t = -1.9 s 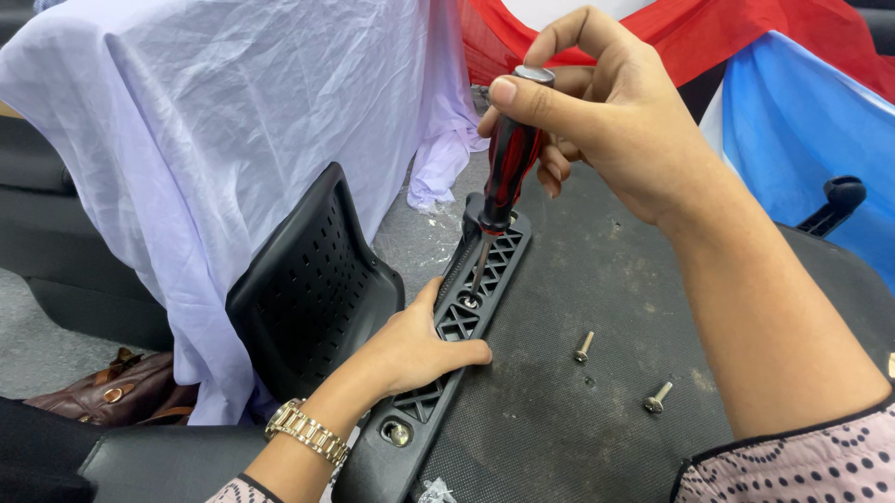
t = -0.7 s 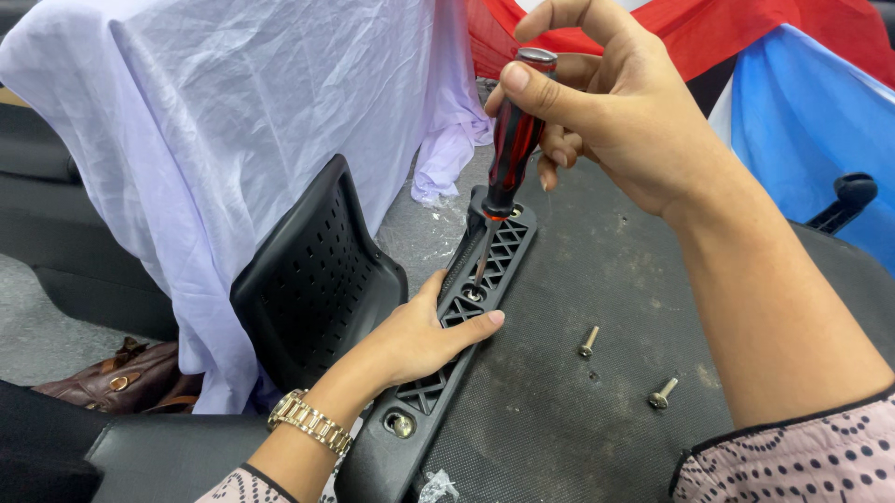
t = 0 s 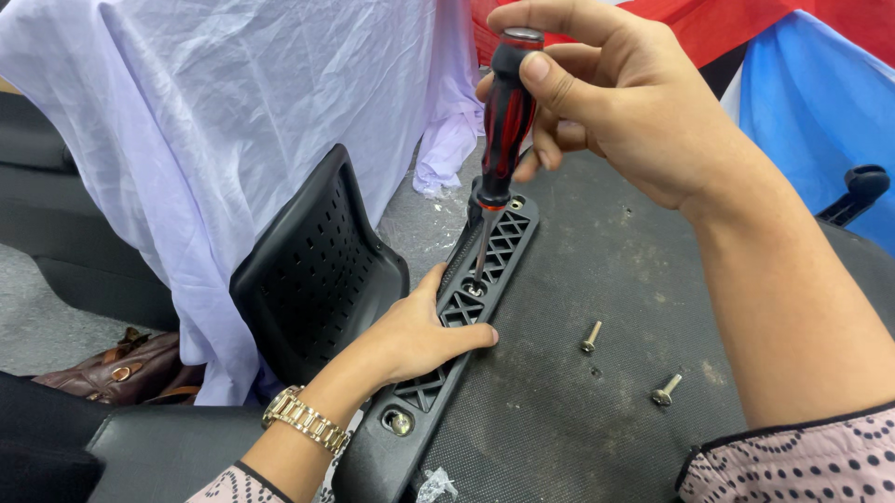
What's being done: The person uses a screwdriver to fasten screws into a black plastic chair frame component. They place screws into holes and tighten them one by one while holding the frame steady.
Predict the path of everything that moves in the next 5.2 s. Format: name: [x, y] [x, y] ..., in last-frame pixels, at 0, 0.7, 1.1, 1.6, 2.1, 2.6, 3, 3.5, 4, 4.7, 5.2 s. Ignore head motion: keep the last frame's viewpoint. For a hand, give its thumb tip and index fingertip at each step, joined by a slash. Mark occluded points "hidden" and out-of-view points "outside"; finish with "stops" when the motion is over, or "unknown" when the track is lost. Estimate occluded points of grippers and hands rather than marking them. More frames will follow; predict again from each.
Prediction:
red and black screwdriver: [499, 158] [507, 163] [505, 169] [511, 171] [504, 166] stops
left hand: [492, 342]/[438, 267] [493, 339]/[440, 264] [502, 350]/[449, 271] [510, 343]/[446, 251] [491, 344]/[444, 263] stops
right hand: [520, 70]/[496, 19] [513, 83]/[527, 34] [515, 92]/[512, 64] [529, 106]/[509, 58] [520, 105]/[513, 50] [511, 104]/[503, 41] [494, 114]/[502, 39] [504, 112]/[521, 41] [506, 121]/[507, 59] [504, 109]/[545, 53] [523, 117]/[503, 53]

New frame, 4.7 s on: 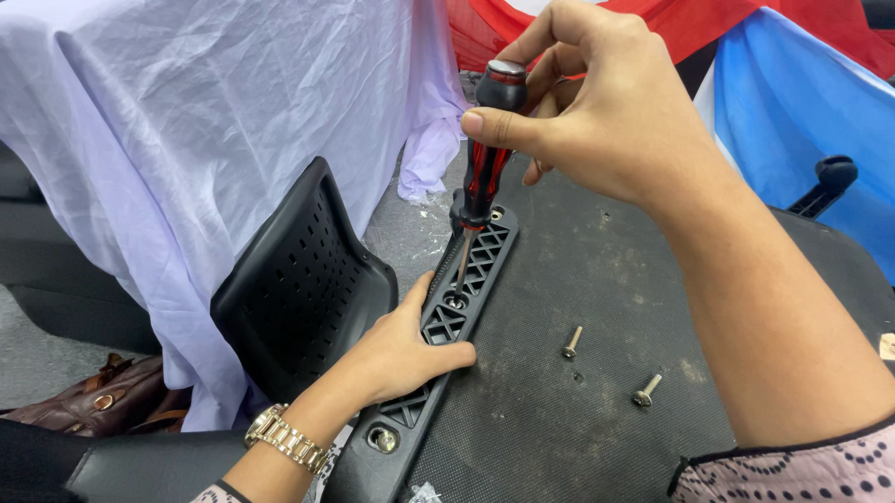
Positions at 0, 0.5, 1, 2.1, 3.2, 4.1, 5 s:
red and black screwdriver: [481, 182] [474, 180] [475, 182] [467, 181] [465, 187] [468, 187] [460, 185]
left hand: [473, 359]/[425, 275] [474, 357]/[428, 275] [494, 302]/[458, 252] [473, 265]/[472, 258] [492, 303]/[447, 253] [458, 274]/[466, 266] [442, 268]/[453, 259]
right hand: [471, 125]/[509, 68] [490, 133]/[467, 70] [477, 133]/[488, 68] [448, 125]/[488, 74] [449, 141]/[501, 71] [464, 138]/[482, 90] [464, 139]/[437, 82]

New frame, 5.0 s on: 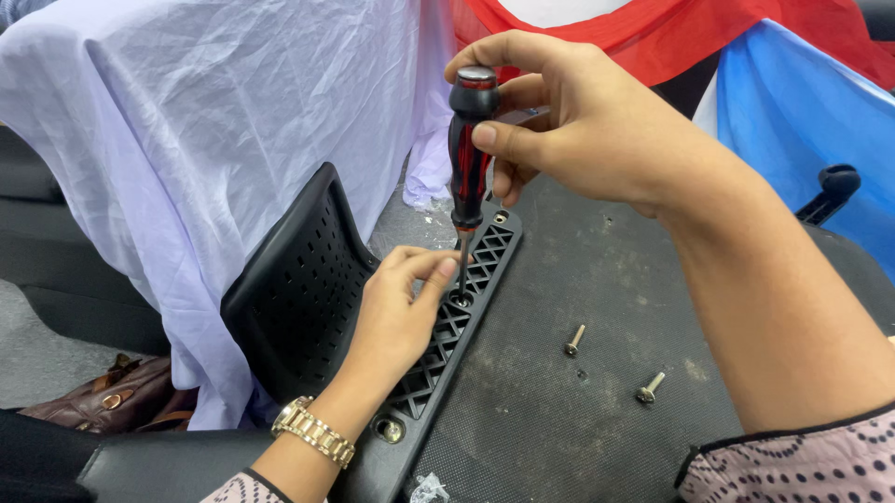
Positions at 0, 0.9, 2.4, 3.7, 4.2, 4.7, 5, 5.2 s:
left hand: [449, 265]/[459, 257] [436, 287]/[436, 257] [423, 295]/[474, 251] [423, 303]/[475, 257] [416, 286]/[417, 260] [412, 300]/[418, 273] [415, 277]/[442, 233] [420, 281]/[457, 255]
right hand: [474, 137]/[449, 82] [454, 133]/[480, 72] [449, 127]/[488, 79] [469, 136]/[508, 86] [480, 144]/[448, 86] [477, 140]/[478, 85] [449, 139]/[462, 77] [463, 133]/[445, 67]

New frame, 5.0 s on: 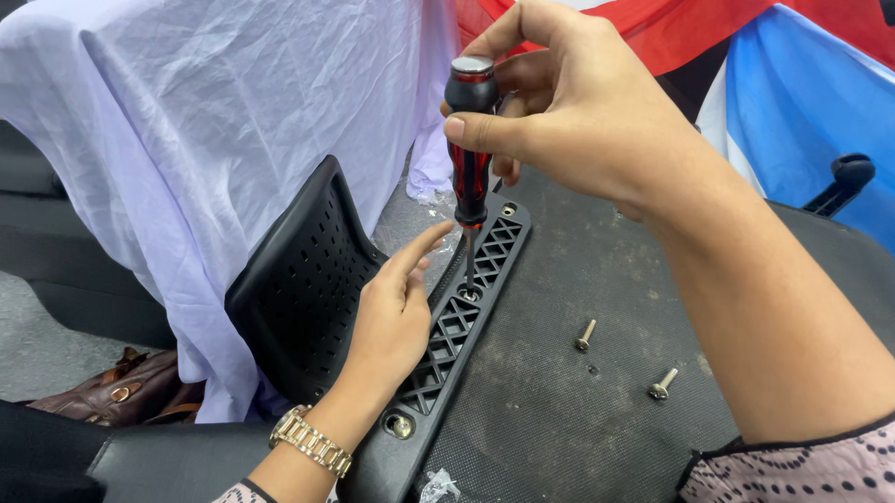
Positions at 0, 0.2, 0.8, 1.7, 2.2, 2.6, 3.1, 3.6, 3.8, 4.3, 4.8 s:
red and black screwdriver: [471, 177] [468, 173] [465, 179] [465, 180] [460, 180] [473, 187] [477, 186] [483, 174] [496, 168] [503, 176] [494, 184]
left hand: [418, 273]/[446, 227] [424, 277]/[462, 249] [438, 290]/[466, 255] [478, 266]/[477, 262] [475, 263]/[476, 263] [476, 265]/[479, 266] [479, 266]/[481, 266] [468, 223]/[478, 222] [491, 235]/[494, 226] [492, 250]/[499, 244] [488, 253]/[499, 251]
right hand: [453, 131]/[466, 67] [468, 125]/[449, 56] [442, 138]/[473, 67] [443, 138]/[469, 69] [454, 136]/[434, 53] [469, 150]/[477, 85] [460, 139]/[470, 73] [492, 130]/[479, 46] [503, 117]/[493, 46] [509, 125]/[506, 66] [503, 142]/[486, 69]

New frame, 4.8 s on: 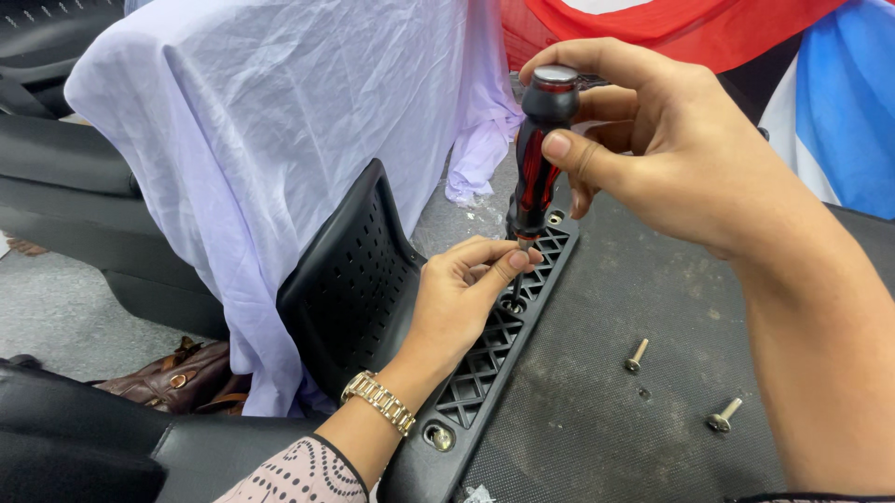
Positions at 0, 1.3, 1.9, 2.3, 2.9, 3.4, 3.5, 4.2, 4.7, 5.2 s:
left hand: [527, 256]/[537, 255] [527, 259]/[535, 258] [523, 258]/[532, 263] [523, 258]/[534, 263] [523, 256]/[533, 264] [517, 260]/[534, 268] [516, 261]/[535, 269] [509, 252]/[531, 258] [467, 250]/[488, 240] [516, 258]/[524, 251]
right hand: [547, 148]/[531, 76] [546, 146]/[524, 80] [554, 141]/[526, 68] [536, 141]/[529, 78] [558, 142]/[527, 69] [533, 146]/[526, 84] [527, 143]/[527, 81] [535, 145]/[514, 44] [531, 166]/[517, 95] [524, 143]/[567, 66]

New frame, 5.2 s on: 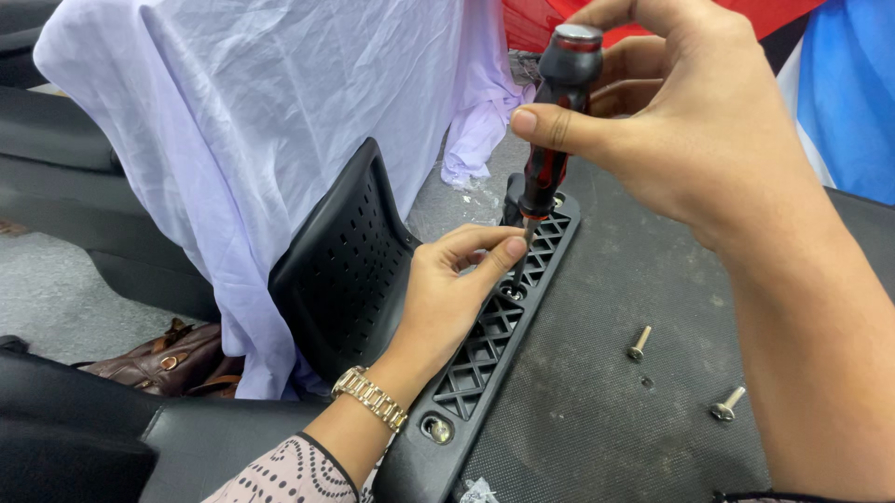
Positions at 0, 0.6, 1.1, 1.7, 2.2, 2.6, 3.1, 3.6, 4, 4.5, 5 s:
red and black screwdriver: [545, 163] [535, 167] [530, 174] [537, 170] outside [784, 268] [755, 290] [707, 266] [709, 265] [686, 247] [582, 169]
long metal screw: [727, 404] [727, 404] [727, 404] [727, 404] [727, 404] [735, 403] [659, 235] [603, 172] [636, 177] [616, 166] [544, 187]
left hand: [515, 246]/[524, 239] [525, 259]/[527, 244] [523, 263]/[524, 250] [525, 262]/[527, 248] [627, 343]/[614, 302] [738, 425]/[715, 396] [647, 219]/[641, 246] [587, 151]/[567, 172] [561, 243]/[460, 183] [565, 235]/[468, 185] [568, 243]/[481, 194]
right hand: [524, 124]/[571, 42] [548, 126]/[532, 46] [536, 127]/[533, 48] [534, 113]/[566, 51] outside/[889, 79] [792, 176]/[795, 192] [738, 146]/[710, 163] [598, 195]/[603, 185] [635, 174]/[629, 166] [619, 153]/[617, 156] [547, 193]/[542, 168]

